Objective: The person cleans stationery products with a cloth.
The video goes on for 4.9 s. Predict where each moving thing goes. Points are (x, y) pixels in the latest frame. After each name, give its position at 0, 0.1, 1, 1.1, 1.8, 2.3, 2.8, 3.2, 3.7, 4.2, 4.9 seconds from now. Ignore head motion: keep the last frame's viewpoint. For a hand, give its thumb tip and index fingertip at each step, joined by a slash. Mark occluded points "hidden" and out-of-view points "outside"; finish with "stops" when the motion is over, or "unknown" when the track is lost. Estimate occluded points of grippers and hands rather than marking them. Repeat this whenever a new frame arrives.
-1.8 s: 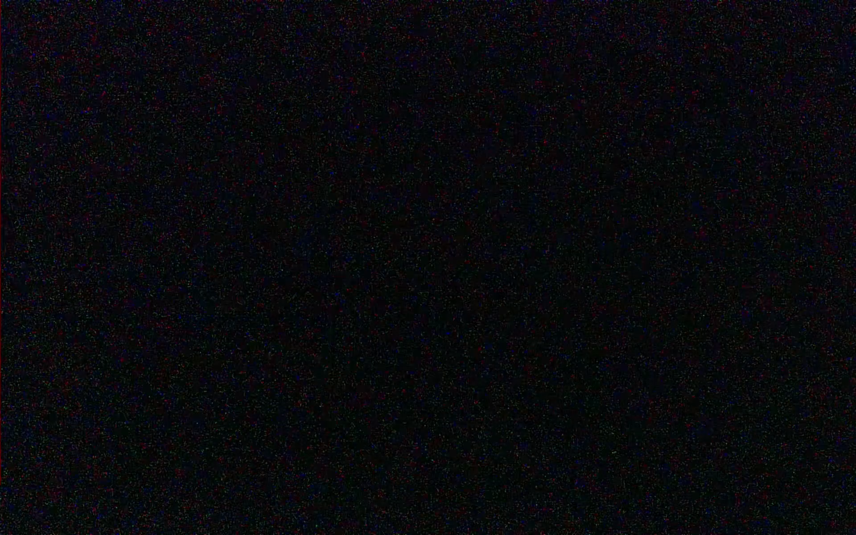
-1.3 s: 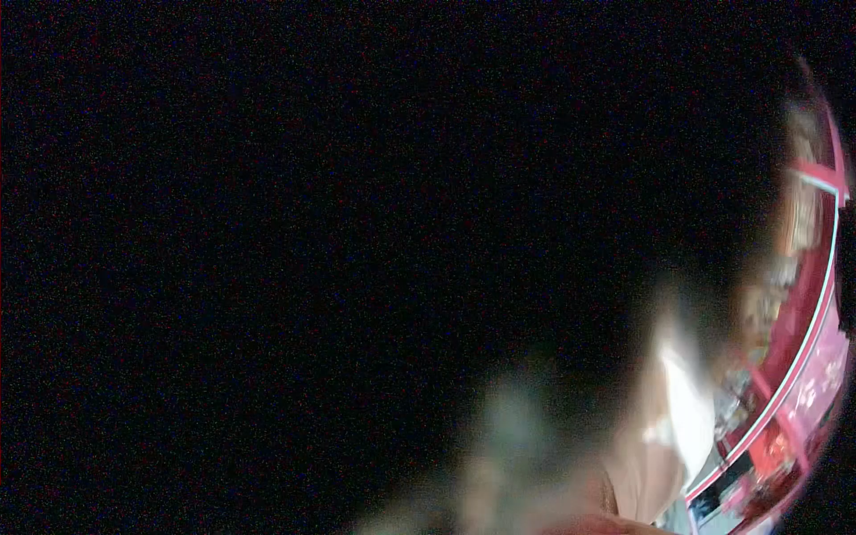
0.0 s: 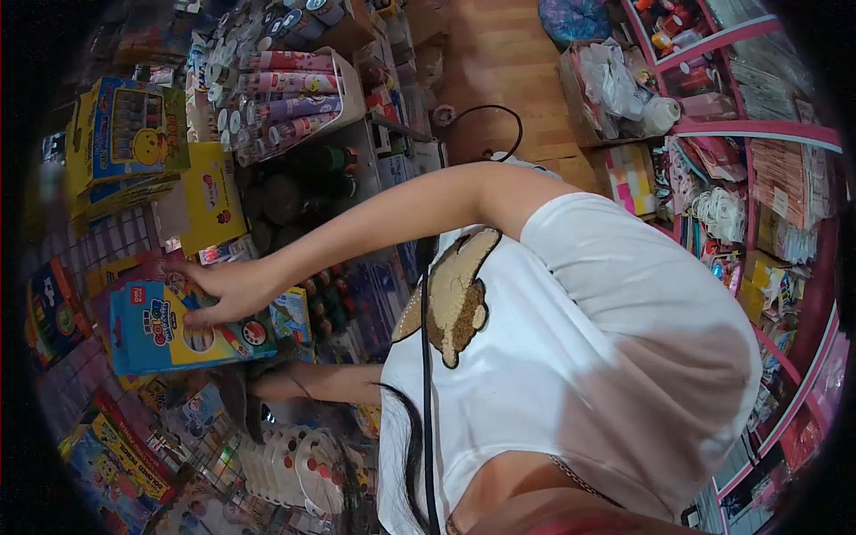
blue oil pastel box: (190, 325) (192, 328) (204, 356) (217, 363) (212, 367) (205, 364) (172, 328) (175, 400) (237, 426) (281, 352) (275, 393)
gray cleaning cloth: (241, 395) (245, 397) (219, 364) (151, 355) (120, 346) (249, 338) (339, 306) (227, 368) (281, 394) (336, 340) (326, 359)
left hand: (238, 349)/(227, 346) (238, 348)/(227, 346) (173, 346)/(163, 332) (162, 346)/(152, 329) (202, 350)/(192, 336) (275, 302)/(254, 297) (308, 330)/(293, 294) (179, 375)/(162, 327) (231, 419)/(197, 379) (304, 359)/(313, 358) (293, 360)/(295, 355)
right hand: (193, 339)/(170, 273) (199, 356)/(166, 279) (192, 351)/(156, 332) (201, 360)/(166, 336) (201, 358)/(169, 315) (183, 351)/(152, 309) (148, 359)/(124, 318) (187, 348)/(157, 335) (249, 366)/(190, 356) (282, 320)/(290, 299) (270, 304)/(250, 271)

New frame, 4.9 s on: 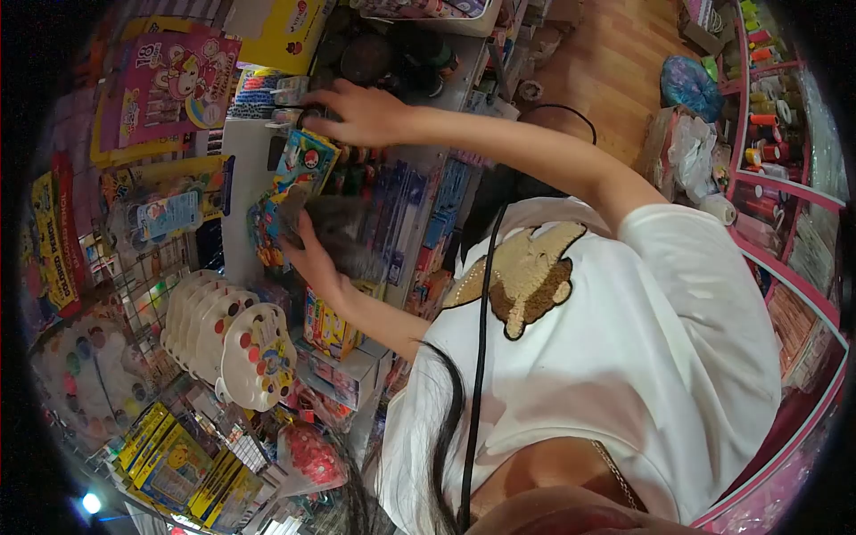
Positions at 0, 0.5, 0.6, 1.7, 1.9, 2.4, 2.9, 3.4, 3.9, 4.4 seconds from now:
gray cleaning cloth: (328, 230) (397, 61) (420, 70) (435, 69) (436, 46) (173, 53) (160, 81) (165, 65) (221, 117) (296, 67)
pink rabbit oil pastel box: (179, 84) (179, 84) (179, 84) (225, 61) (229, 63) (211, 106) (207, 112) (209, 103) (227, 80) (225, 73)
left hand: (294, 211)/(293, 211) (250, 140)/(244, 139) (218, 137)/(213, 143) (266, 105)/(237, 114) (270, 128)/(246, 134) (257, 163)/(254, 148) (237, 163)/(254, 137) (244, 159)/(271, 140) (282, 138)/(249, 134) (249, 150)/(236, 147)
right hand: (309, 136)/(304, 96) (416, 73)/(416, 49) (437, 61)/(438, 43) (459, 64)/(447, 45) (453, 63)/(442, 31) (207, 74)/(154, 60) (208, 75)/(161, 77) (219, 67)/(164, 66) (258, 159)/(204, 150) (317, 109)/(264, 82)

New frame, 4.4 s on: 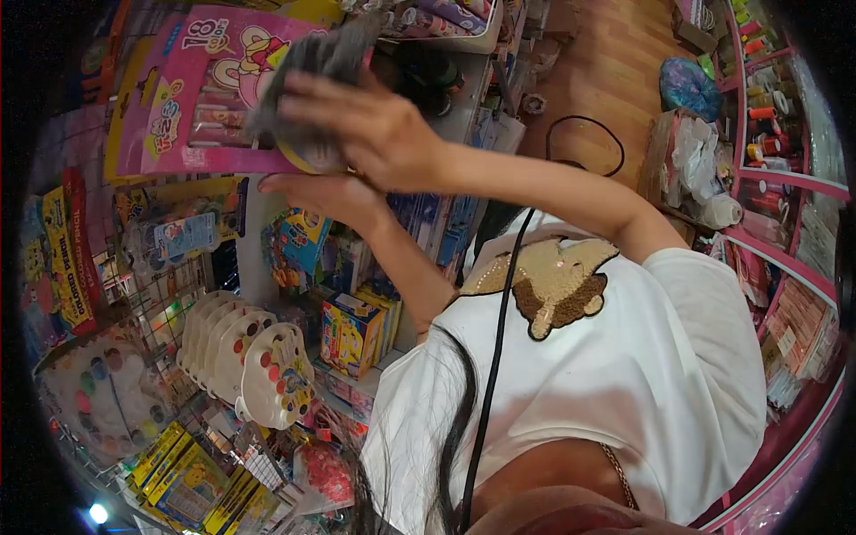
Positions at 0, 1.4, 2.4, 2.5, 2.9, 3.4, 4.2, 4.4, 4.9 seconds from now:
gray cleaning cloth: (314, 91) (320, 45) (159, 46) (147, 51) (126, 87) (147, 66) (126, 155) (142, 112) (172, 52)
pink rabbit oil pastel box: (247, 96) (245, 101) (221, 124) (216, 129) (215, 141) (214, 129) (227, 155) (220, 152) (213, 151)
left hand: (270, 173)/(254, 169) (258, 163)/(273, 151) (264, 154)/(267, 147) (264, 153)/(261, 150) (265, 154)/(261, 153) (272, 144)/(257, 152) (277, 150)/(265, 157) (275, 152)/(267, 162) (266, 162)/(261, 165)
right hand: (336, 132)/(285, 106) (338, 66)/(314, 16) (183, 33)/(176, 24) (164, 55)/(160, 44) (150, 117)/(135, 105) (175, 80)/(154, 73) (149, 161)/(116, 170) (163, 126)/(133, 136) (181, 53)/(173, 43)

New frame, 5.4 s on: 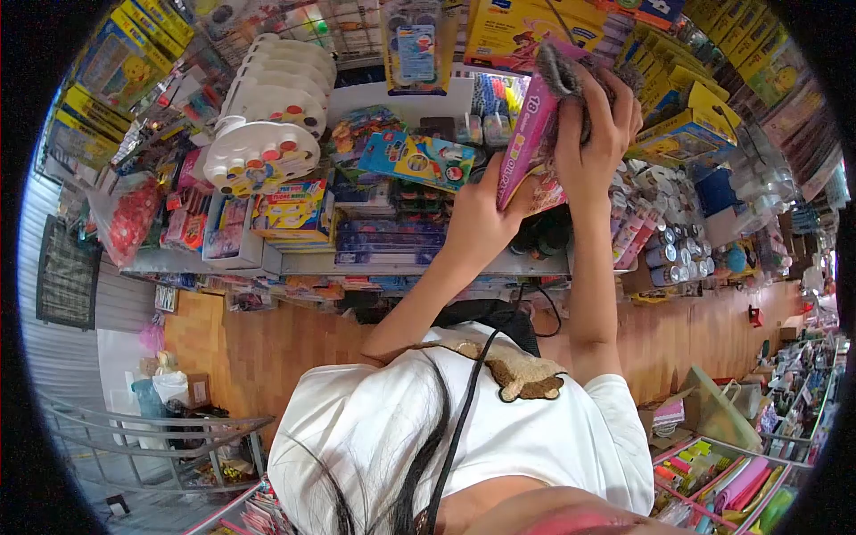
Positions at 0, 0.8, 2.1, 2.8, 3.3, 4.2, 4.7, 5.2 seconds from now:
gray cleaning cloth: (586, 80) hidden hidden (586, 109) (594, 182) (580, 178) (579, 143) (581, 278)
pink rabbit oil pastel box: (546, 131) (564, 146) (547, 153) (501, 144) (502, 133) (499, 129) (534, 151) (551, 140)
left hand: (532, 184)/(513, 156) (511, 169)/(514, 165) (510, 157)/(528, 178) (508, 139)/(527, 149) (510, 151)/(525, 157) (515, 158)/(528, 165) (512, 155)/(519, 155) (504, 154)/(511, 184)
right hand: (570, 99)/(573, 66) (604, 155)/(594, 142) (576, 114)/(543, 97) (585, 105)/(574, 72) (581, 213)/(605, 158) (564, 213)/(598, 151) (568, 163)/(533, 167) (604, 278)/(575, 266)

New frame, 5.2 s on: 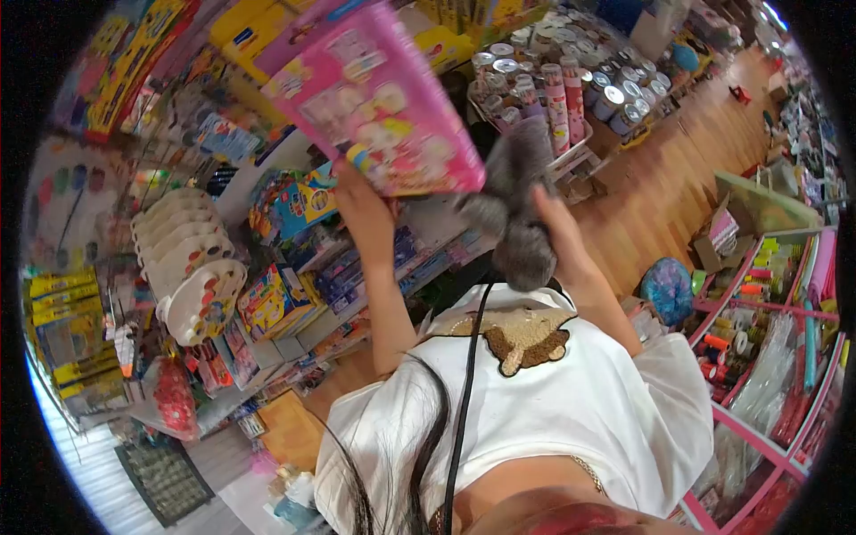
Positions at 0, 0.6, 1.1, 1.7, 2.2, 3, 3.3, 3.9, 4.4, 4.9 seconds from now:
gray cleaning cloth: (515, 203) (401, 166) (433, 172) (323, 232) (262, 96) (290, 49) (391, 166) (402, 189) (317, 292) (327, 171)
pink rabbit oil pastel box: (377, 104) (378, 59) (382, 83) (384, 83) (393, 92) (408, 85) (415, 81) (402, 81) (373, 99) (383, 100)
left hand: (342, 161)/(378, 173) (410, 187)/(396, 159) (410, 177)/(376, 159) (301, 252)/(287, 224) (245, 84)/(234, 53) (271, 59)/(302, 22) (338, 110)/(353, 70) (342, 65)/(355, 35) (334, 290)/(287, 248) (297, 81)/(240, 55)
right hand: (537, 189)/(504, 194) (421, 221)/(400, 149) (453, 171)/(450, 136) (419, 93)/(419, 82) (416, 94)/(414, 85) (420, 78)/(412, 64) (411, 84)/(404, 72) (411, 90)/(404, 79) (409, 103)/(400, 98) (418, 121)/(399, 105)

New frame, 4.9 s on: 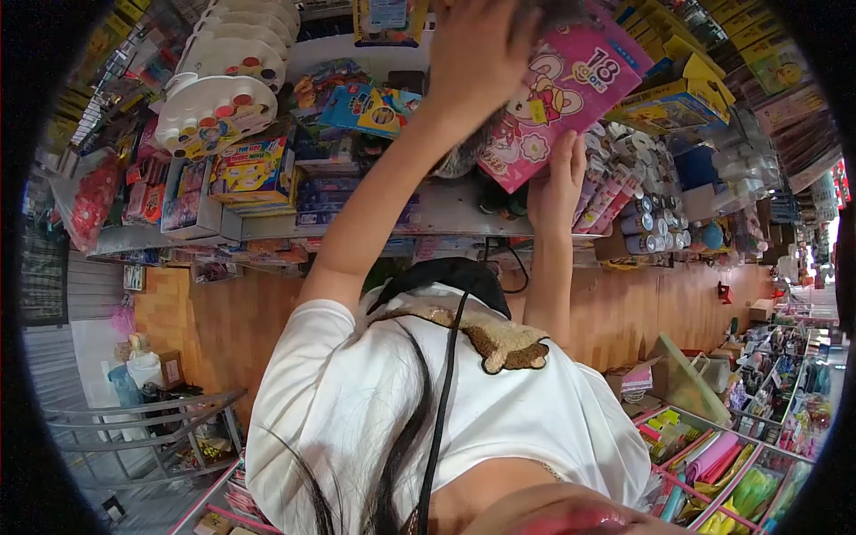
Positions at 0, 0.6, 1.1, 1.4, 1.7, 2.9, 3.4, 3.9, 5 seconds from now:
gray cleaning cloth: (488, 100) (489, 96) (524, 80) (487, 103) (531, 100) (430, 195) (321, 252) (336, 242) (522, 205)
pink rabbit oil pastel box: (555, 96) (556, 83) (538, 73) (541, 76) (535, 78) (551, 143) (423, 132) (396, 106) (394, 88)
left hand: (544, 30)/outside (538, 16)/outside (586, 88)/(605, 34) (540, 110)/(549, 59) (590, 124)/(630, 91) (440, 152)/(436, 148) (302, 218)/(319, 220) (323, 214)/(335, 213) (497, 14)/outside
right hand: (569, 132)/(556, 109) (567, 133)/(544, 114) (580, 141)/(540, 130) (589, 138)/(552, 119) (571, 144)/(550, 127) (605, 185)/(590, 166) (467, 107)/(453, 116) (406, 75)/(412, 67) (537, 200)/(536, 194)

